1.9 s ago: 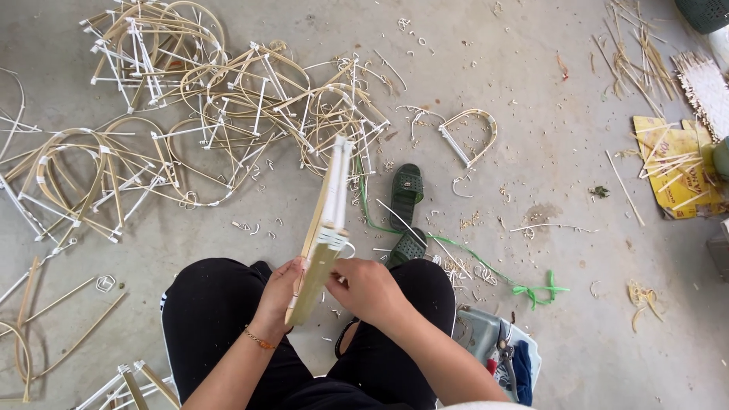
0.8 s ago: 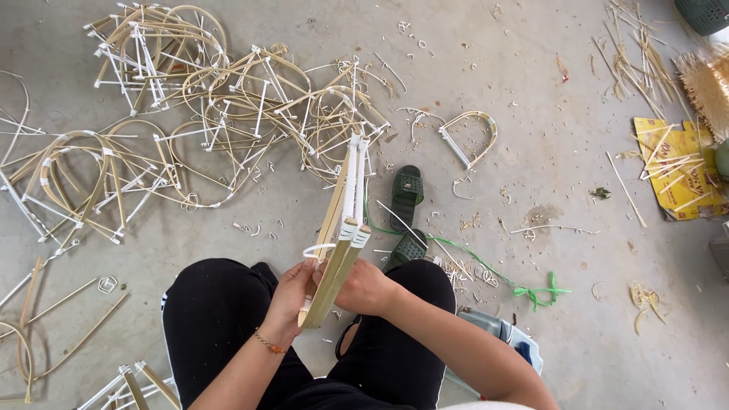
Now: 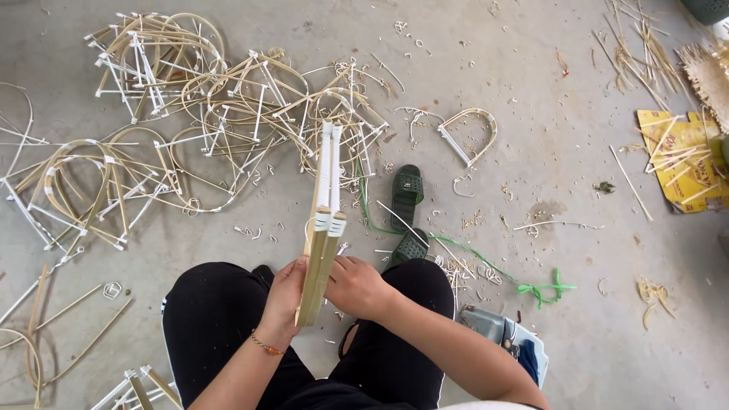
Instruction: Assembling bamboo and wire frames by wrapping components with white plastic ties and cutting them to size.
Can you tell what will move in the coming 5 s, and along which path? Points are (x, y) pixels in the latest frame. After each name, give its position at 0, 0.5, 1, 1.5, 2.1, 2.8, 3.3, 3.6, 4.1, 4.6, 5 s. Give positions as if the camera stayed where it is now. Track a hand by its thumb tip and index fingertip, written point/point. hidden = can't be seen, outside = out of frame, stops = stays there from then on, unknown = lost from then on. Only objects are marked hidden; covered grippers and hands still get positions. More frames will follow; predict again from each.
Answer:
U-shaped bamboo frame with white crossbar: (322, 228) (278, 219) (271, 221) (288, 221) (284, 224) (279, 220) (305, 216) (310, 212) (343, 279) (330, 293) (343, 281)
green-handled scissors: hidden hidden (438, 306) (438, 306) (404, 308) (413, 303) (409, 299) (425, 286) (415, 271) (405, 291) (405, 302)
white plastic tie: (309, 231) (317, 334) (329, 293) (342, 303) (398, 298) (387, 291) (414, 291) hidden hidden hidden hidden
left hand: (302, 258)/(319, 267) (301, 256)/(316, 259) (312, 257)/(328, 264) (307, 255)/(313, 266) (357, 253)/(364, 256) (352, 243)/(358, 239) (371, 248)/(377, 248) (350, 243)/(353, 238) (295, 282)/(283, 250) (280, 243)/(265, 206) (306, 246)/(282, 209)
right hand: (327, 288)/(324, 279) (351, 329)/(344, 316) (347, 322)/(342, 344) (420, 320)/(432, 310) (407, 332)/(415, 306) (408, 316)/(415, 299) (391, 311)/(406, 280) (402, 291)/(405, 273) (393, 263)/(400, 255) (380, 288)/(385, 272) (379, 294)/(389, 281)

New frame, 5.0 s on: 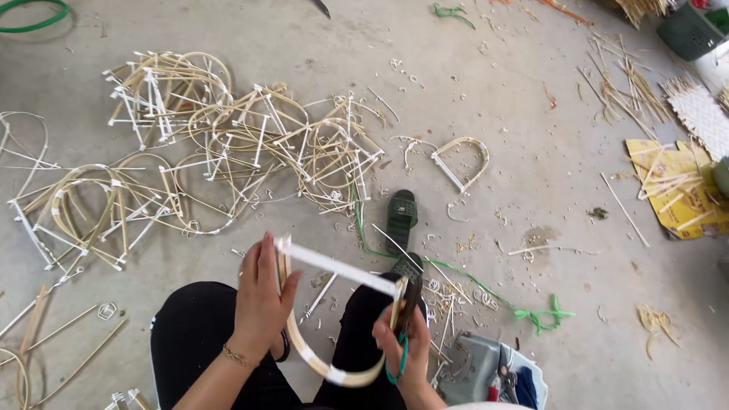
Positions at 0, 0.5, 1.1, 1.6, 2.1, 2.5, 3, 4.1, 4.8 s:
U-shaped bamboo frame with white crossbar: (339, 313) (405, 289) (322, 260) (325, 250) (280, 247) (277, 244) (212, 256) (233, 271) (337, 225)
green-handled scissors: (402, 334) (433, 295) hidden hidden hidden hidden (440, 329) stops
left hand: (303, 278)/(281, 243) (371, 359)/(372, 340) (314, 293)/(323, 298) (316, 267)/(329, 272) (307, 257)/(316, 256) (293, 265)/(304, 261) (179, 288)/(188, 286) (188, 293)/(199, 295) (322, 277)/(318, 277)
right hand: (376, 326)/(385, 312) (439, 275)/(434, 275) (445, 317)/(443, 313) (421, 261)/(420, 251) (412, 264)/(412, 256) (471, 319)/(468, 313) (410, 373)/(410, 376) outside (430, 272)/(429, 266)

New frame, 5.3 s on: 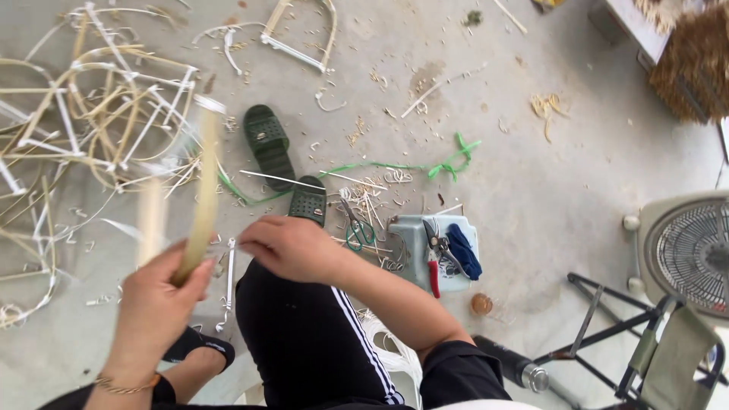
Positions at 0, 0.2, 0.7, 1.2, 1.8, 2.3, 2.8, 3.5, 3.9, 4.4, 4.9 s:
U-shaped bamboo frame with white crossbar: (182, 199) (223, 186) (248, 210) (270, 225) (232, 232) (112, 253) (113, 241) (74, 289) (197, 365) (190, 388) (193, 397)
green-handled scissors: (357, 228) (357, 228) (352, 233) (324, 264) (340, 246) (355, 270) hidden hidden hidden hidden hidden
long white plastic tie: (123, 229) (149, 212) (180, 198) (216, 218) (250, 225) (226, 244) (194, 291) (331, 218) (307, 106) (195, 335) (195, 315)
left hand: (203, 263)/(201, 238) (244, 247)/(239, 259) (238, 247)/(236, 251) (258, 263)/(248, 270) (222, 253)/(231, 258) (11, 334)/(47, 320) (164, 303)/(170, 299) (100, 346)/(111, 335) (154, 378)/(152, 337) (182, 383)/(174, 363) (174, 389)/(168, 359)
right hand: (260, 244)/(257, 236) (283, 223)/(282, 217) (356, 242)/(355, 222) (317, 290)/(308, 260) (337, 257)/(342, 232) (279, 222)/(271, 217) (222, 276)/(215, 268) (531, 124)/(526, 129) (344, 167)/(345, 148) (211, 383)/(197, 400) (181, 371)/(187, 362)

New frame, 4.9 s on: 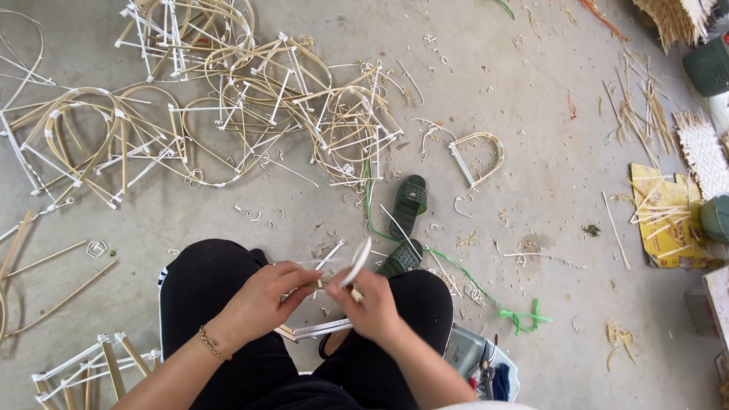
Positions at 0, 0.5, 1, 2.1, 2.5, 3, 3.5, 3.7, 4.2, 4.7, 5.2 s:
U-shaped bamboo frame with white crossbar: (319, 310) (331, 310) (305, 319) (334, 315) (309, 311) (306, 315) (332, 316) (322, 312) (317, 314) (318, 282) (277, 221)
long white plastic tie: (358, 260) (303, 250) (323, 270) (334, 261) (321, 227) (335, 346) (351, 240) (281, 225) (401, 299) (348, 223) (358, 251)
left hand: (310, 296)/(320, 275) (307, 304)/(315, 284) (303, 294)/(314, 279) (306, 314)/(314, 294) (301, 307)/(305, 294) (305, 314)/(307, 297) (303, 318)/(311, 298) (303, 308)/(311, 290) (307, 317)/(308, 298) (261, 262)/(285, 238) (280, 258)/(291, 256)
right hand: (327, 287)/(334, 284) (310, 282)/(314, 292) (309, 301)/(300, 306) (324, 235)/(323, 243) (330, 311)/(320, 310) (321, 306)/(322, 300) (365, 218)/(364, 229) (355, 272)/(353, 274) (317, 277)/(321, 277) (389, 213)/(383, 219) (432, 253)/(428, 249)

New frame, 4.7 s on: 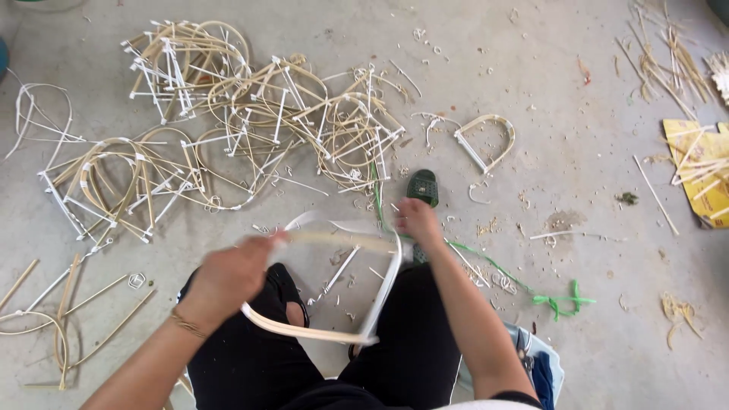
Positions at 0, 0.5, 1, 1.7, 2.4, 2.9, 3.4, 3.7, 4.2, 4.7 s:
U-shaped bamboo frame with white crossbar: (325, 285) (282, 230) (326, 243) (342, 250) (341, 250) (349, 251) (308, 206) (290, 211) (280, 215) (314, 194)
green-handled scissors: hidden hidden hidden hidden hidden hidden hidden hidden (474, 291) (431, 307)
long white plastic tie: (353, 224) (353, 247) (372, 186) (381, 210) (397, 230) (403, 239) (291, 342) (307, 340) (400, 278) (419, 251)
left hand: (269, 270)/(289, 245) (288, 264)/(299, 261) (289, 263)/(313, 272) (307, 272)/(329, 281) (310, 271)/(326, 280) (318, 270)/(334, 279) (314, 243)/(328, 242) (308, 243)/(324, 243) (319, 245)/(327, 254) (353, 250)/(357, 245)
right hand: (396, 211)/(392, 217) (439, 246)/(435, 242) (439, 244)/(431, 243) (323, 268)/(326, 262) (336, 277)/(343, 261) (343, 311)/(329, 305) (335, 297)/(320, 289) (333, 318)/(329, 316) (382, 324)/(379, 333) (422, 327)/(433, 306)

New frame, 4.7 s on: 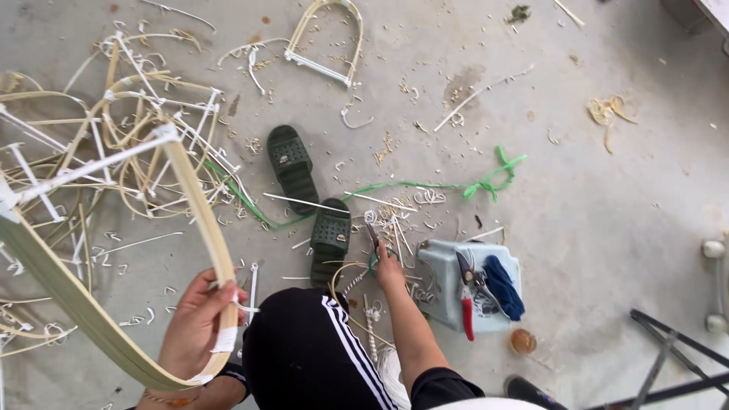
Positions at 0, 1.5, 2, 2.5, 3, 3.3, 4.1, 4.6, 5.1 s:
U-shaped bamboo frame with white crossbar: (125, 262) (208, 271) (185, 388) outside (229, 367) (215, 388) outside outside hidden
green-handled scissors: (377, 247) (358, 303) hidden hidden hidden hidden hidden hidden hidden
long white plastic tie: (246, 310) (103, 288) stops
left hand: (228, 287)/(233, 275) (176, 331)/(157, 301) (109, 361)/(104, 345) (135, 342)/(150, 334) (154, 392)/(136, 359) outside outside (135, 323)/(121, 317) (158, 268)/(155, 261)
right hand: (382, 265)/(383, 239) (311, 232)/(292, 209) (250, 351)/(230, 316) outside (296, 291)/(292, 277) (280, 300)/(269, 301) (270, 239)/(253, 201) (282, 268)/(268, 235) (315, 242)/(308, 218)

